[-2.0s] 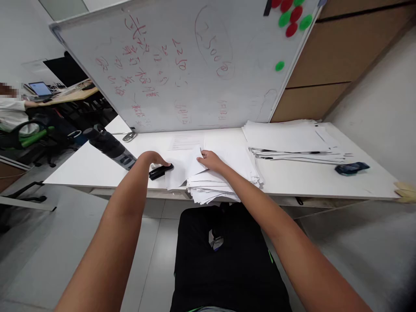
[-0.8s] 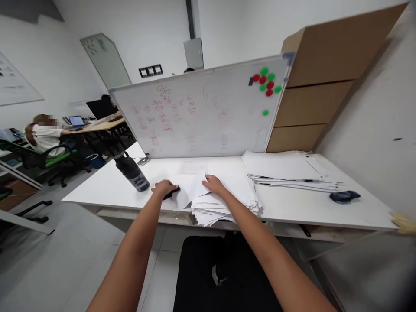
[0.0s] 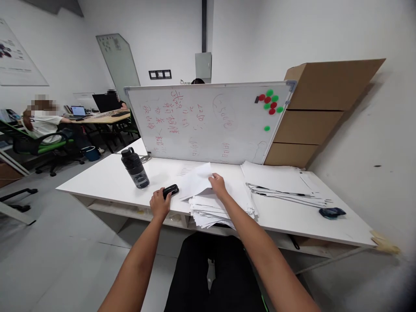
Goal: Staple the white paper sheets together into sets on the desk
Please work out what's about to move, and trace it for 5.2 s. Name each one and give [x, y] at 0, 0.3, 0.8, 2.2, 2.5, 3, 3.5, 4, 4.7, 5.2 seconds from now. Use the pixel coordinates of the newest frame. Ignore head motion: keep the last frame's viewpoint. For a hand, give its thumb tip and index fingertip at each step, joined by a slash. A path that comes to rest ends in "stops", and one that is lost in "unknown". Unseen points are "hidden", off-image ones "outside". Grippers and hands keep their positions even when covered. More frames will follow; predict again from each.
black stapler: [170, 191] [170, 191] [169, 189] [160, 186] stops
small blank white sheet set: [196, 181] [213, 168] [220, 190] [220, 190] [220, 190] [220, 190] [220, 190] [220, 190] hidden hidden
printed white sheet set: [188, 170] [188, 170] [188, 170] [197, 167] [198, 165] [198, 165] [198, 165] [193, 164] [224, 194] [224, 205]
left hand: [169, 193]/[164, 188] [169, 193]/[164, 189] [168, 191]/[162, 188] [194, 171]/[191, 170] [191, 170]/[190, 170] [191, 168]/[189, 169] [189, 168]/[189, 171] [185, 168]/[183, 169] [204, 201]/[202, 196] [198, 206]/[209, 198]
right hand: [208, 176]/[206, 176] [232, 172]/[230, 171] [257, 194]/[258, 191] [258, 198]/[256, 197] [257, 198]/[256, 197] [258, 198]/[256, 197] [258, 198]/[256, 197] [257, 196]/[256, 194] [236, 207]/[232, 194] [238, 203]/[232, 199]

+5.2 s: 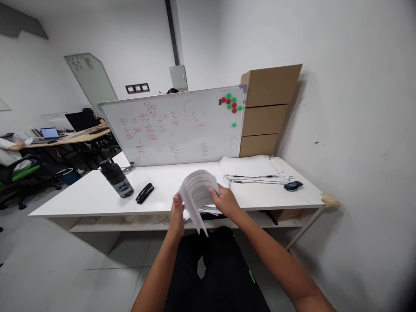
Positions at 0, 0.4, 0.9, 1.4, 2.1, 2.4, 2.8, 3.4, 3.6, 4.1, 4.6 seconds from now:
printed white sheet set: [198, 192] [193, 179] [202, 183] [213, 181] [218, 188] [207, 180] [177, 179] [178, 178] [177, 179] [176, 182] [176, 183]
left hand: [175, 196]/[187, 191] [184, 190]/[183, 186] [192, 187]/[189, 184] [164, 186]/[156, 182] [159, 191]/[147, 186] [155, 191]/[148, 187] [156, 189]/[151, 187] stops
right hand: [211, 189]/[206, 188] [212, 180]/[209, 180] [214, 183]/[214, 181] [225, 182]/[225, 182] [229, 187]/[230, 187] [216, 180]/[218, 176] [185, 179]/[184, 176] [187, 179]/[187, 177] [187, 180]/[186, 178] [185, 183]/[184, 180] [186, 183]/[185, 180]

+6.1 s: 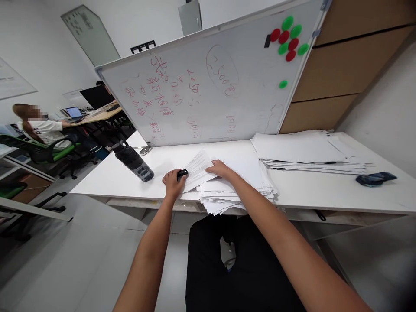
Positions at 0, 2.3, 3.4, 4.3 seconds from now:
printed white sheet set: [200, 171] hidden [229, 171] [218, 155]
thick messy paper stack: [235, 186] [235, 186] [232, 183] [221, 164]
left hand: [183, 176]/[180, 170] [163, 173]/[167, 178] [234, 204]/[234, 180] unknown

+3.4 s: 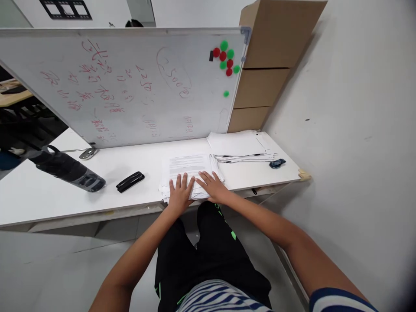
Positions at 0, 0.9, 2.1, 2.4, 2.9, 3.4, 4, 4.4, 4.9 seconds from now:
printed white sheet set: [187, 171] [177, 157] [163, 147] [162, 148] [163, 146] [159, 146] stops
thick messy paper stack: [191, 181] [180, 165] [167, 153] [166, 154] [166, 151] [163, 153] stops
right hand: [205, 198]/[195, 178] [191, 181]/[184, 162] [172, 171]/[167, 153] unknown

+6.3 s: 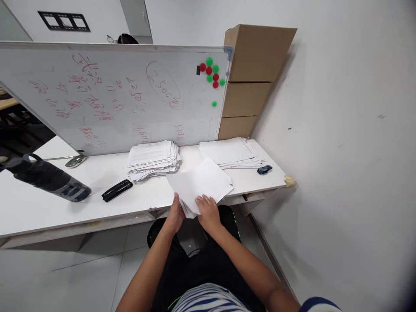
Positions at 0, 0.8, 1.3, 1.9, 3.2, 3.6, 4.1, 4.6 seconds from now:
black stapler: [117, 190] [117, 190] [117, 190] [117, 190] [112, 193] [126, 192] [139, 202] [142, 203]
large white sheet set: [200, 185] [196, 205] [189, 173] [180, 178] [191, 209] [188, 212] [183, 216] [183, 222]
left hand: [177, 194]/[189, 191] [177, 212]/[175, 211] [164, 196]/[159, 190] [165, 191]/[162, 190] [134, 187]/[129, 182] [131, 194]/[126, 191] [143, 204]/[141, 197] [148, 205]/[146, 197]
right hand: [201, 213]/[194, 199] [216, 192]/[216, 185] [213, 180]/[213, 176] [203, 186]/[202, 184] [214, 215]/[215, 215] [213, 219]/[213, 220] [208, 221]/[208, 221] [208, 224]/[208, 224]

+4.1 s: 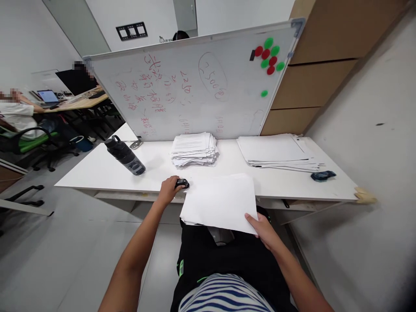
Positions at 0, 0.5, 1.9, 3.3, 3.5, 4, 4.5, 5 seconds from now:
black stapler: [179, 183] [182, 183] [183, 183] [162, 185] [193, 174] [243, 168] [232, 158] [228, 161]
large white sheet set: [220, 203] [220, 208] [217, 209] [196, 185] stops
large white sheets: [272, 148] [272, 148] [272, 148] [272, 148] [272, 148] [272, 148] [277, 146] [283, 139]
left hand: [182, 185]/[181, 178] [187, 186]/[185, 180] [181, 165]/[186, 168] [155, 181]/[157, 184] [193, 169]/[190, 171] [248, 171]/[241, 166] [238, 160]/[233, 156] [257, 159]/[258, 159]
right hand: [243, 214]/[242, 214] [243, 217]/[242, 217] [239, 221]/[235, 219] [224, 205]/[227, 191] [250, 187]/[249, 180] [274, 158]/[280, 156] [281, 158]/[276, 159] [290, 157]/[282, 159]

